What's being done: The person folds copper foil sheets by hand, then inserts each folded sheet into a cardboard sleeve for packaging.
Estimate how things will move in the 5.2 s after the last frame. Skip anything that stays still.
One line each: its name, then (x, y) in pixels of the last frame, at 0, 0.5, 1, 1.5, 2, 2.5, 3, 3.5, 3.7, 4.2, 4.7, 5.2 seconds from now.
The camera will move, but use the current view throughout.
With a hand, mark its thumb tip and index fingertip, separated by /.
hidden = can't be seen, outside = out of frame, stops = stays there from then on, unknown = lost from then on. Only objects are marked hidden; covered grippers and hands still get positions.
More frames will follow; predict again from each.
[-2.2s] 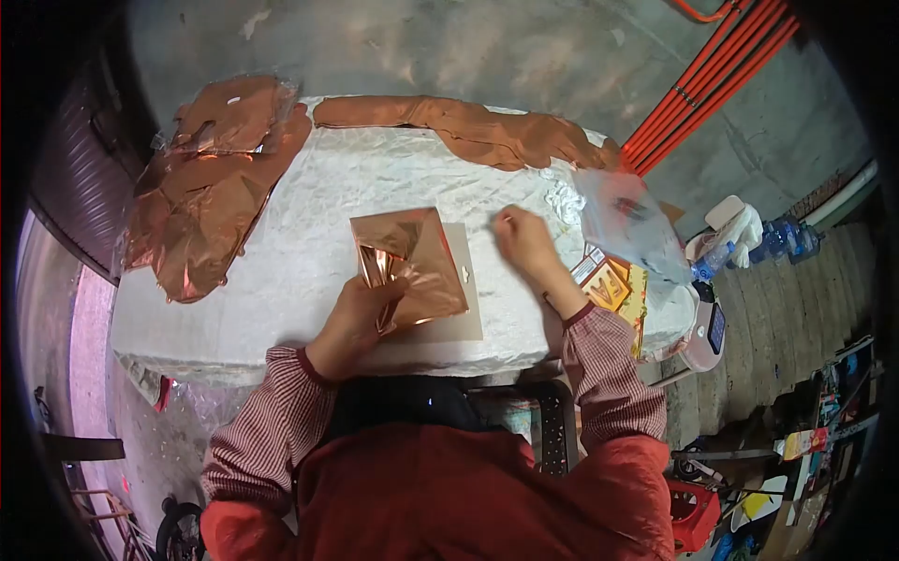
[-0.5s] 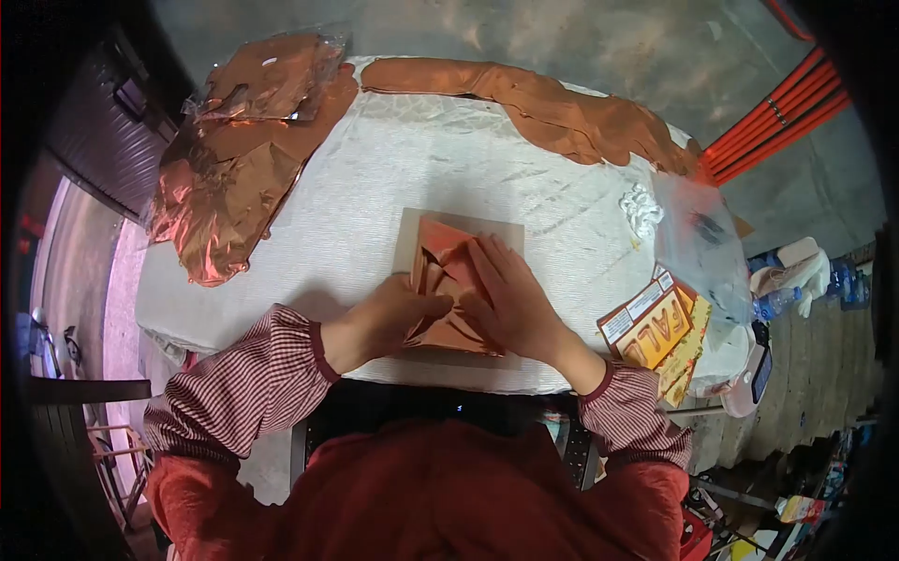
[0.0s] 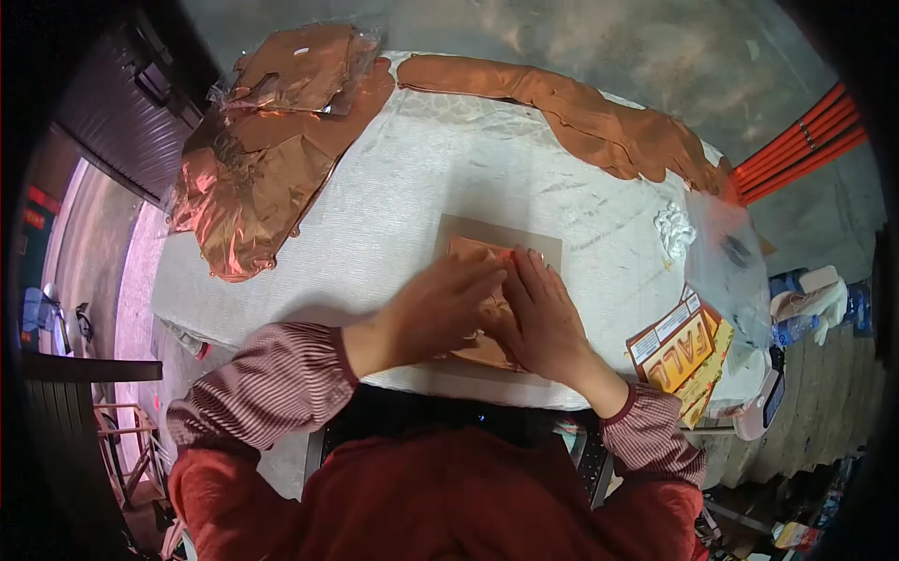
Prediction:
folded copper foil sheet: (482, 306) (477, 303) (481, 331) (483, 375) (487, 377) (509, 400) (541, 390) (490, 330) (539, 281) (543, 276) (539, 278) (552, 276)
cardboard backing card with hang slot: (494, 297) (494, 297) (484, 329) (476, 375) (486, 380) (500, 408) (536, 398) (478, 339) (526, 286) (530, 281) (525, 282) (540, 279)
stack of unfolded copper foil sheets: (253, 189) (253, 189) (253, 189) (253, 189) (253, 189) (253, 189) (253, 189) (253, 189) (253, 189) (246, 178) (235, 157) (249, 175)
left hand: (484, 314)/(491, 269) (445, 274)/(441, 218) (438, 275)/(417, 252) (407, 386)/(424, 345) (411, 380)/(442, 363) (459, 460)/(464, 433) (480, 440)/(473, 391) (433, 326)/(431, 326) (374, 286)/(359, 259) (305, 218)/(289, 185) (259, 189)/(259, 170) (319, 223)/(312, 216)
right hand: (491, 321)/(510, 260) (493, 322)/(510, 260) (494, 344)/(493, 280) (497, 389)/(461, 330) (514, 389)/(484, 342) (553, 468)/(542, 447) (546, 422)/(541, 412) (531, 334)/(523, 334) (562, 293)/(553, 293) (570, 290)/(561, 289) (567, 291)/(558, 291) (581, 292)/(571, 290)

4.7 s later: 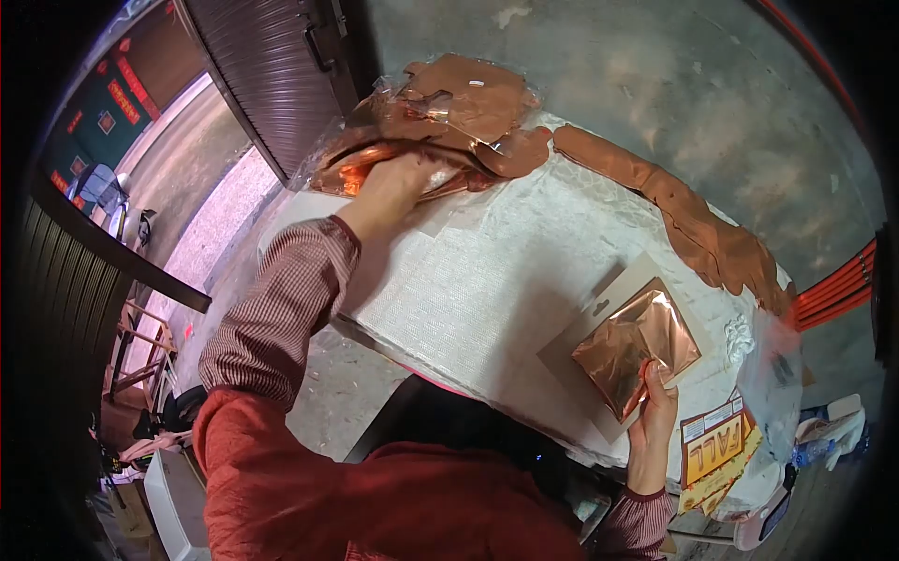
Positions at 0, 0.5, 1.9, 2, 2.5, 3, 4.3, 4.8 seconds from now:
folded copper foil sheet: (636, 346) (647, 348) (658, 353) (659, 355) (658, 354) (659, 353) (728, 527) (725, 519)
cardboard backing card with hang slot: (627, 346) (639, 347) (650, 352) (650, 354) (650, 352) (653, 353) (726, 519) (723, 512)
stack of unfolded copper foil sheets: (407, 151) (412, 173) (421, 151) (420, 153) (420, 155) (416, 169) stops
left hand: (433, 190)/(437, 174) (470, 241)/(464, 234) (428, 198)/(433, 185) (423, 203)/(429, 185) (437, 195)/(438, 187) (536, 201)/(529, 195) (753, 397)/(760, 386) (757, 388)/(761, 383)
right hand: (656, 362)/(647, 361) (665, 366)/(657, 362) (672, 372)/(666, 367) (673, 372)/(668, 367) (676, 370)/(668, 366) (675, 372)/(664, 371) (725, 544)/(727, 539) (719, 537)/(723, 532)

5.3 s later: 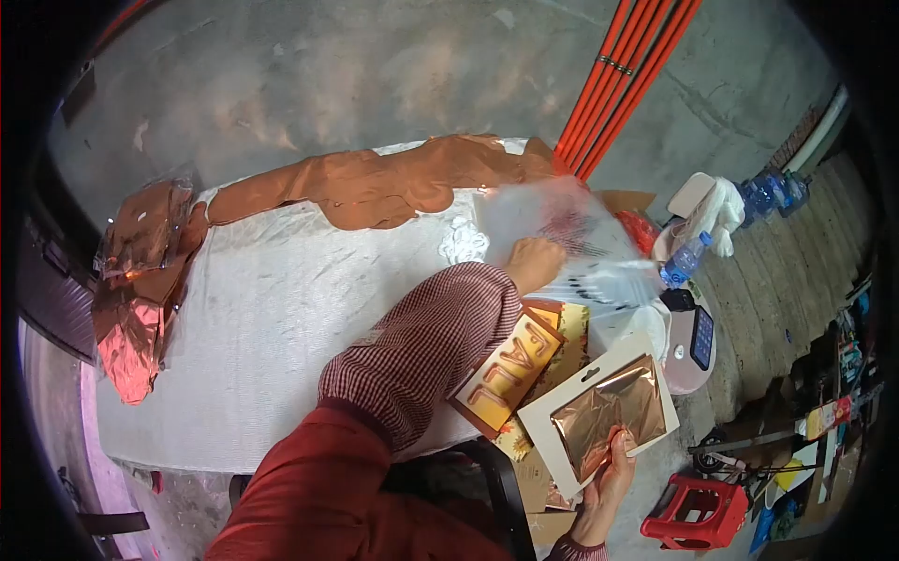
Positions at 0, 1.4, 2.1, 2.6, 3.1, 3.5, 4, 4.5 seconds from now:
folded copper foil sheet: (608, 417) (557, 389) (321, 372) (324, 359) (311, 353) (331, 332) (326, 331) (318, 323)
cardboard backing card with hang slot: (598, 412) (541, 386) (314, 376) (319, 364) (305, 358) (323, 335) (318, 336) (312, 329)
bunch of clear plastic bags: (569, 245) (222, 242) (181, 410) (206, 405) (226, 411) (176, 358) (112, 393) (171, 413)
left hand: (556, 266)/(554, 261) (153, 264)/(162, 261) (148, 422)/(158, 423) (138, 383)/(150, 384) (215, 398)/(216, 395) (153, 376)/(154, 368) (113, 416)/(118, 407) (181, 468)/(195, 460)
right hand: (625, 432)/(620, 428) (573, 414)/(567, 399) (336, 386)/(335, 379) (336, 369)/(334, 362) (324, 362)/(326, 361) (346, 340)/(337, 337) (340, 342)/(332, 334) (333, 331)/(324, 325)

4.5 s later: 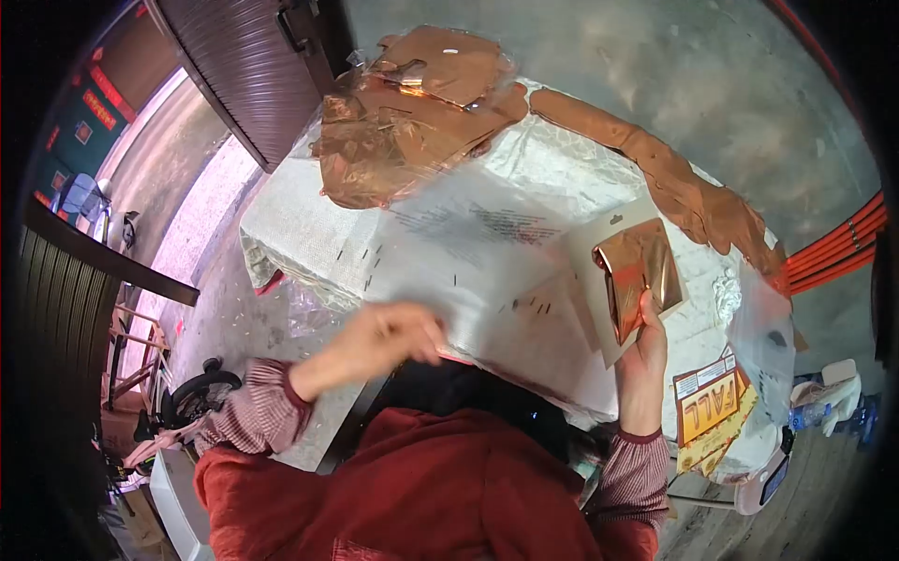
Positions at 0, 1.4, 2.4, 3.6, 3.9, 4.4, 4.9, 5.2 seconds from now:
folded copper foil sheet: (636, 276) (621, 213) (611, 319) (604, 326) (598, 331) (580, 335) (549, 356) (531, 348)
cardboard backing card with hang slot: (627, 276) (610, 214) (596, 322) (589, 328) (588, 333) (567, 335) (537, 356) (518, 350)
bunch of clear plastic bags: (457, 252) (517, 281) (498, 296) (490, 311) (486, 301) (478, 278) (457, 298) (446, 294)
left hand: (424, 316)/(437, 313) (479, 223)/(471, 182) (454, 278)/(442, 243) (423, 347)/(424, 359) (474, 371)/(492, 383) (480, 330)/(511, 358) (477, 398)/(496, 389) (442, 341)/(471, 338)
right hand: (647, 292)/(638, 281) (637, 227)/(627, 220) (626, 339)/(614, 322) (626, 341)/(610, 339) (612, 352)/(597, 355) (603, 355)/(585, 357) (577, 373)/(562, 376) (560, 364)/(549, 366)

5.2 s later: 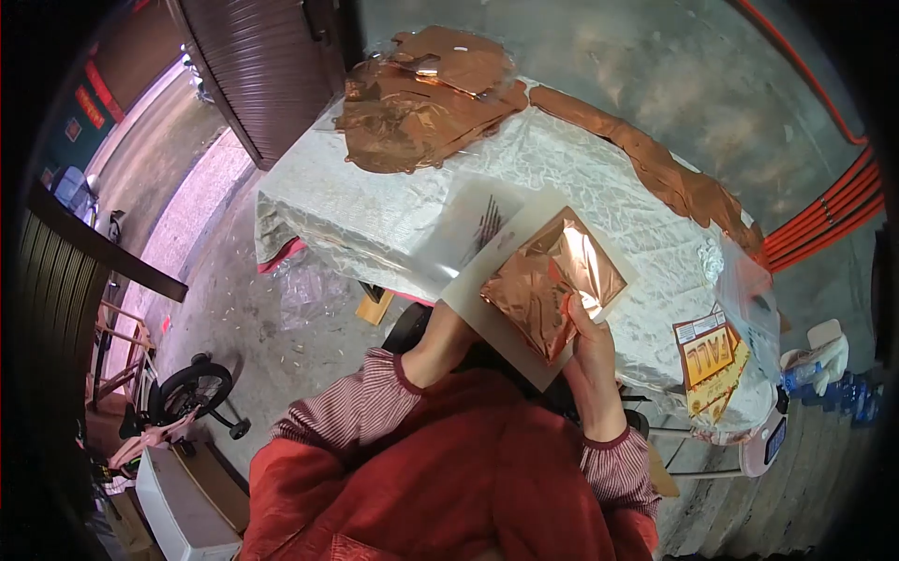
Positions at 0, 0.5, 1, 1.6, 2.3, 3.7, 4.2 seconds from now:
folded copper foil sheet: (553, 283) (573, 284) (600, 268) (643, 257) (633, 200) (630, 200) (645, 198)
cardboard backing card with hang slot: (542, 286) (558, 286) (587, 269) (633, 257) (623, 201) (627, 199) (640, 197)
clear plastic bag with printed warning: hidden hidden hidden hidden (502, 238) (504, 230) (516, 221)
bunch of clear plastic bags: (475, 238) (390, 295) (396, 205) (385, 192) stops
left hand: (472, 282)/(495, 283) (377, 288)/(393, 295) (377, 202)/(391, 206) (355, 185)/(344, 157) (516, 189)/(521, 171) (550, 191)/(551, 187) (554, 171)/(552, 174)
right hand: (581, 295)/(570, 299) (594, 300)/(583, 296) (614, 285)/(606, 278) (656, 269)/(650, 270) (649, 210)/(640, 213) (646, 213)/(638, 210) (660, 211)/(648, 217)

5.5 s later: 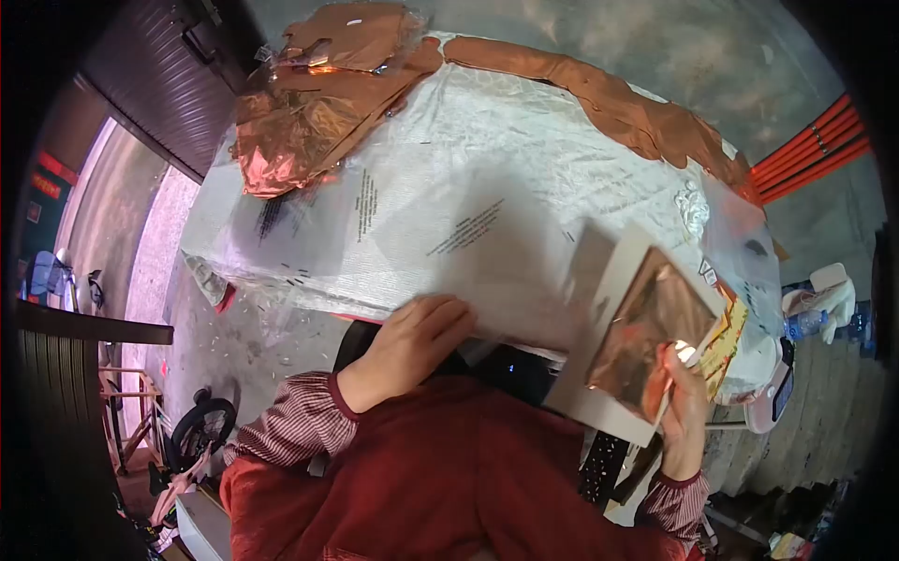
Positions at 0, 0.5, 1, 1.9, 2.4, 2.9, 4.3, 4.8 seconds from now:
folded copper foil sheet: (650, 334) (595, 397) (591, 378) (618, 367) (594, 394) (600, 372) (605, 340) (599, 338)
cardboard backing card with hang slot: (635, 334) (583, 408) (581, 387) (606, 377) (586, 401) (590, 380) (598, 336) (593, 336)
clear plastic bag with printed warning: (471, 245) (469, 258) (442, 284) (462, 284) (454, 278) (474, 283) (470, 277) (483, 275)
left hand: (458, 346)/(475, 321) (452, 341)/(465, 328) (463, 385)/(467, 380) (468, 390)/(476, 385) (471, 380)/(472, 378) (478, 391)/(488, 386) (476, 343)/(508, 344) (476, 342)/(507, 347)
right hand: (675, 349)/(666, 344) (619, 395)/(613, 393) (612, 375)/(609, 371) (642, 364)/(640, 363) (616, 383)/(615, 386) (621, 367)/(617, 367) (622, 357)/(612, 366) (620, 353)/(609, 359)

